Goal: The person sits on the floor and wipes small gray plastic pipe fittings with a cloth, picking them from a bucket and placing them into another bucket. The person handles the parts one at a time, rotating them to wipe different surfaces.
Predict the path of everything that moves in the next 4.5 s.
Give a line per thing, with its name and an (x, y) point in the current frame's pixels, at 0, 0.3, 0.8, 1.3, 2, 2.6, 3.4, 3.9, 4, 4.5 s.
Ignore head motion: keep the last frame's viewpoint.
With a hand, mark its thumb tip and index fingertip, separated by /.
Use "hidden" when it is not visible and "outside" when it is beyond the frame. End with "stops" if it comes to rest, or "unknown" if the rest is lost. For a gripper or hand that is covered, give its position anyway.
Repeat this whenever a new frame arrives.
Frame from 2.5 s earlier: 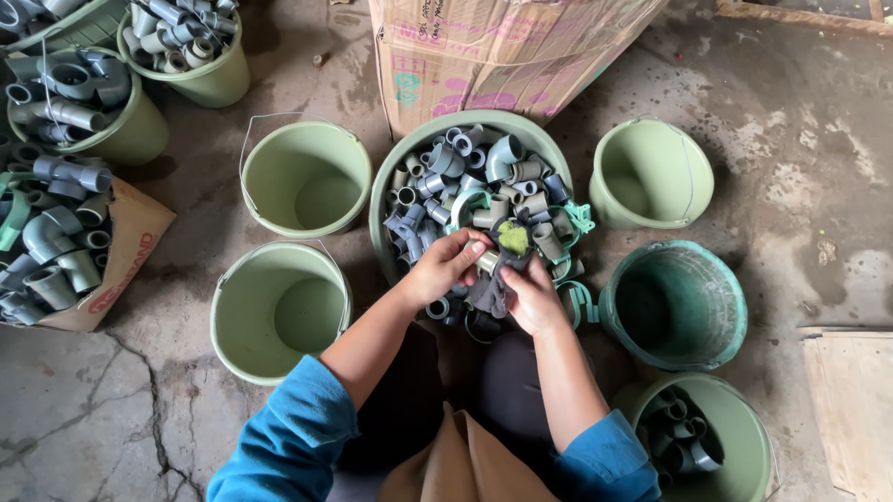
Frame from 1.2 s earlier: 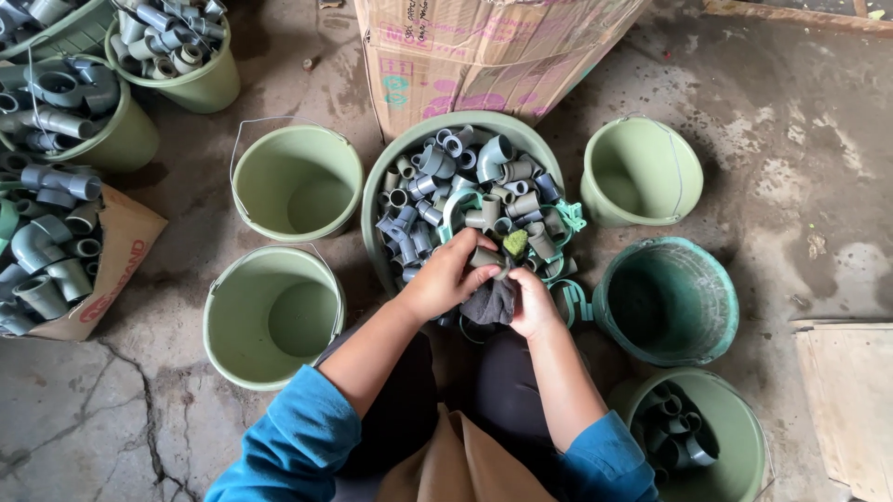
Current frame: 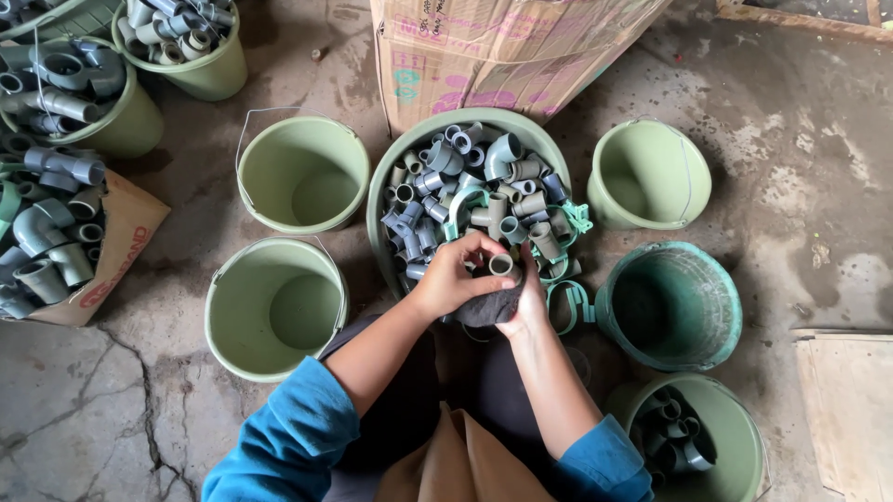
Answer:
dark gray and lime green cloth: (493, 303) (545, 251) (496, 268) (486, 281) (502, 288) (484, 267) (528, 256) (524, 262) (524, 267) (495, 266)
small gray pipe fitting: (500, 266) (497, 259) (480, 257) hidden hidden hidden (502, 257) (485, 260) (485, 268) (480, 227)
left hand: (518, 287)/(509, 255) (508, 276)/(499, 236) (466, 227)/(475, 246) (464, 264)/(468, 273) (512, 259)/(504, 249) (468, 241)/(470, 260) (506, 272)/(499, 246) (507, 275)/(490, 251) (503, 285)/(491, 260) (466, 220)/(485, 222)
right hand: (520, 240)/(483, 245) (554, 247)/(570, 229) (495, 271)/(508, 227) (484, 289)/(480, 254) (521, 235)/(492, 249) (469, 262)/(487, 250) (522, 244)/(528, 236) (514, 237)/(519, 244) (513, 242)/(524, 246) (500, 243)/(512, 244)

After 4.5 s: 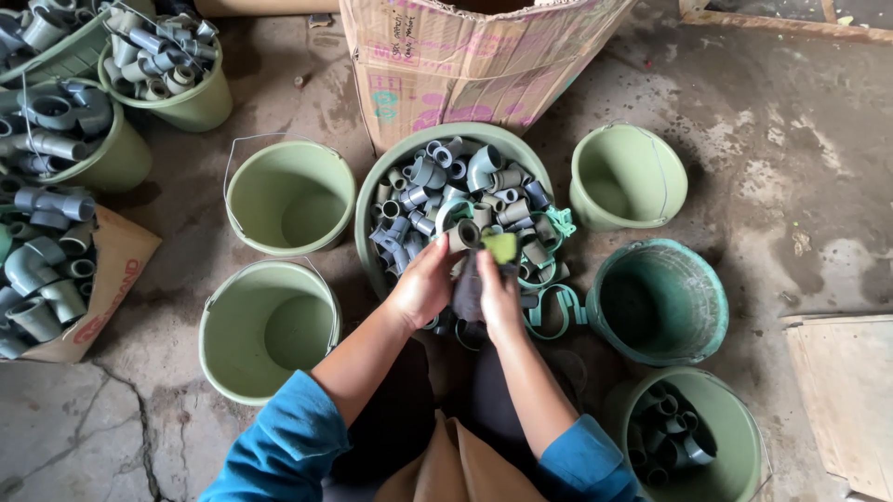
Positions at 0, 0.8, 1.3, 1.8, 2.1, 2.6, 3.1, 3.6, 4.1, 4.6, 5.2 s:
dark gray and lime green cloth: (481, 275) (568, 351) (622, 403) (621, 406) (623, 389) (501, 267) (452, 254) (499, 243) (497, 240) (499, 248) (495, 260)
small gray pipe fitting: (463, 237) (605, 313) (682, 446) hidden hidden hidden hidden hidden hidden hidden hidden
blue-gray pipe fitting: (398, 230) hidden hidden hidden hidden hidden hidden hidden hidden (463, 226) (460, 277)
left hand: (448, 232)/(468, 232) (589, 319)/(581, 296) (669, 401)/(632, 363) (664, 398)/(628, 365) (645, 372)/(631, 344) (484, 290)/(478, 233) (458, 258)/(435, 245) (411, 251)/(410, 234) (401, 239)/(395, 223) (463, 240)/(449, 221) (453, 253)/(461, 271)
right hand: (484, 251)/(497, 252) (613, 320)/(629, 308) (666, 443)/(694, 443) (660, 429)/(664, 432) (672, 406)/(677, 398) (483, 299)/(518, 235) (479, 251)/(462, 241) (552, 237)/(515, 215) (532, 227)/(503, 210) (533, 240)/(508, 225) (460, 276)/(484, 259)

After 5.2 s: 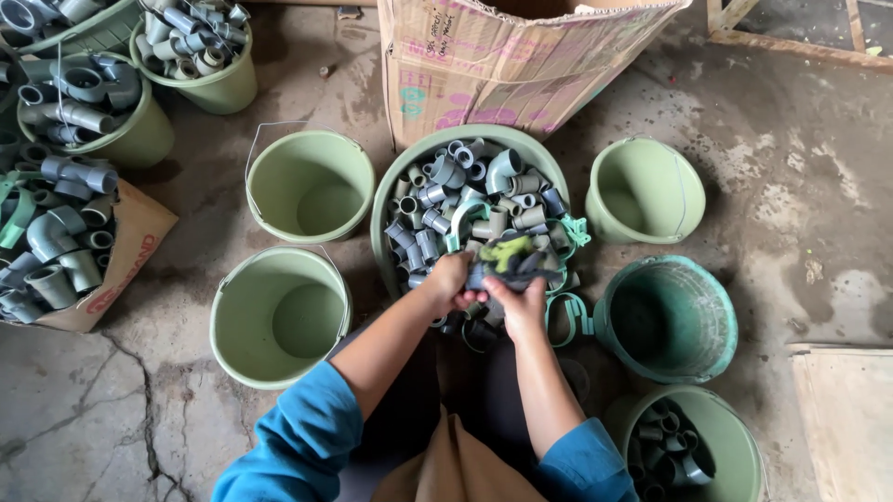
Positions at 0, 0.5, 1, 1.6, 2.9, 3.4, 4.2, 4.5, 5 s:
dark gray and lime green cloth: (512, 262) (508, 261) (513, 305) (525, 271) (483, 269) (492, 291) (538, 243) (495, 279) (541, 251)
blue-gray pipe fitting: (476, 276) (495, 278) (519, 281) (481, 288) hidden hidden (507, 264) (504, 263) (499, 263)
left hand: (470, 252)/(476, 271) (467, 244)/(474, 265) (530, 291)/(512, 269) (487, 274)/(489, 302) (489, 283)/(490, 262) (494, 254)/(493, 284) (518, 269)/(506, 251) (477, 279)/(478, 284) (480, 244)/(499, 252)
right hand: (477, 275)/(501, 260) (481, 262)/(489, 260) (520, 258)/(510, 265) (499, 267)/(531, 258) (466, 292)/(479, 251) (486, 312)/(488, 283) (527, 231)/(533, 232) (476, 286)/(497, 270) (554, 231)/(537, 225)

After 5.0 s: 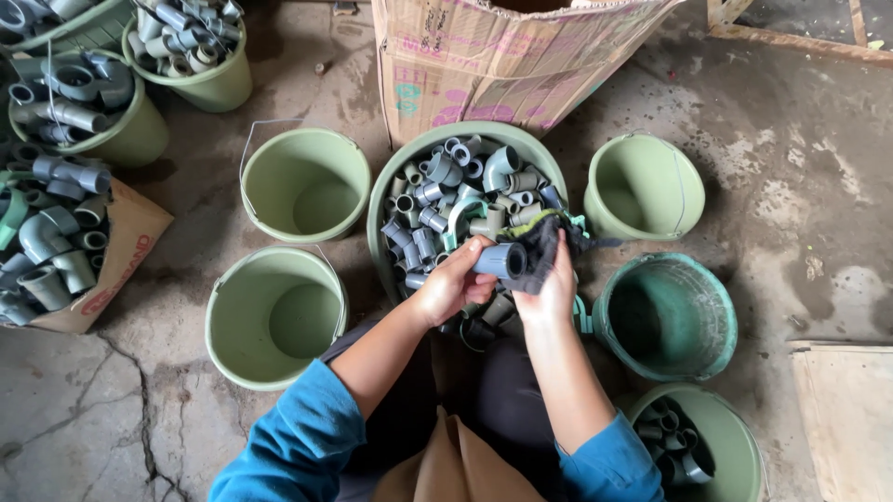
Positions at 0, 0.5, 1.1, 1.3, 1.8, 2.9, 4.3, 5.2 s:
dark gray and lime green cloth: (541, 248) (552, 262) (516, 249) (510, 246) (511, 257) (496, 306) (516, 250) (518, 255)
blue-gray pipe fitting: (498, 261) (479, 252) (478, 262) (476, 261) (486, 264) (483, 249) (486, 268) (488, 259)
left hand: (479, 241)/(498, 249) (459, 219)/(481, 251) (471, 229)/(480, 257) (468, 230)/(471, 257) (475, 237)/(473, 251) (499, 252)/(488, 240) (486, 244)/(483, 261) (478, 235)/(475, 246)
right hand: (554, 228)/(537, 222) (523, 269)/(551, 244) (494, 277)/(515, 238) (510, 275)/(518, 234) (496, 271)/(504, 248) (493, 272)/(486, 279) (505, 271)/(520, 240) (495, 261)/(502, 251)

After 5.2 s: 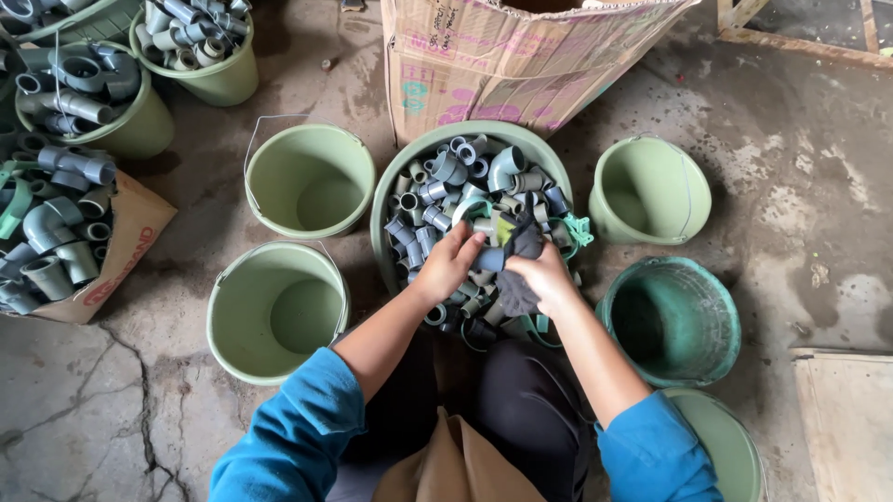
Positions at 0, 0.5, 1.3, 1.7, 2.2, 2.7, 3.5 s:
dark gray and lime green cloth: (520, 255) (536, 251) (526, 282) (541, 252) (535, 259) (510, 256) (519, 271)
blue-gray pipe fitting: (490, 258) (485, 233) (511, 274) (514, 255) (487, 273) hidden hidden
left hand: (481, 234)/(477, 245) (489, 246)/(487, 218) (513, 288)/(515, 258) (513, 266)/(501, 256) (471, 237)/(476, 235) (484, 249)/(484, 244) (490, 248)/(479, 263)
right hand: (497, 260)/(505, 250) (554, 231)/(535, 222) (537, 229)/(515, 238) (534, 242)/(530, 237) (531, 237)/(534, 240) (508, 250)/(511, 250) (525, 260)/(530, 249)

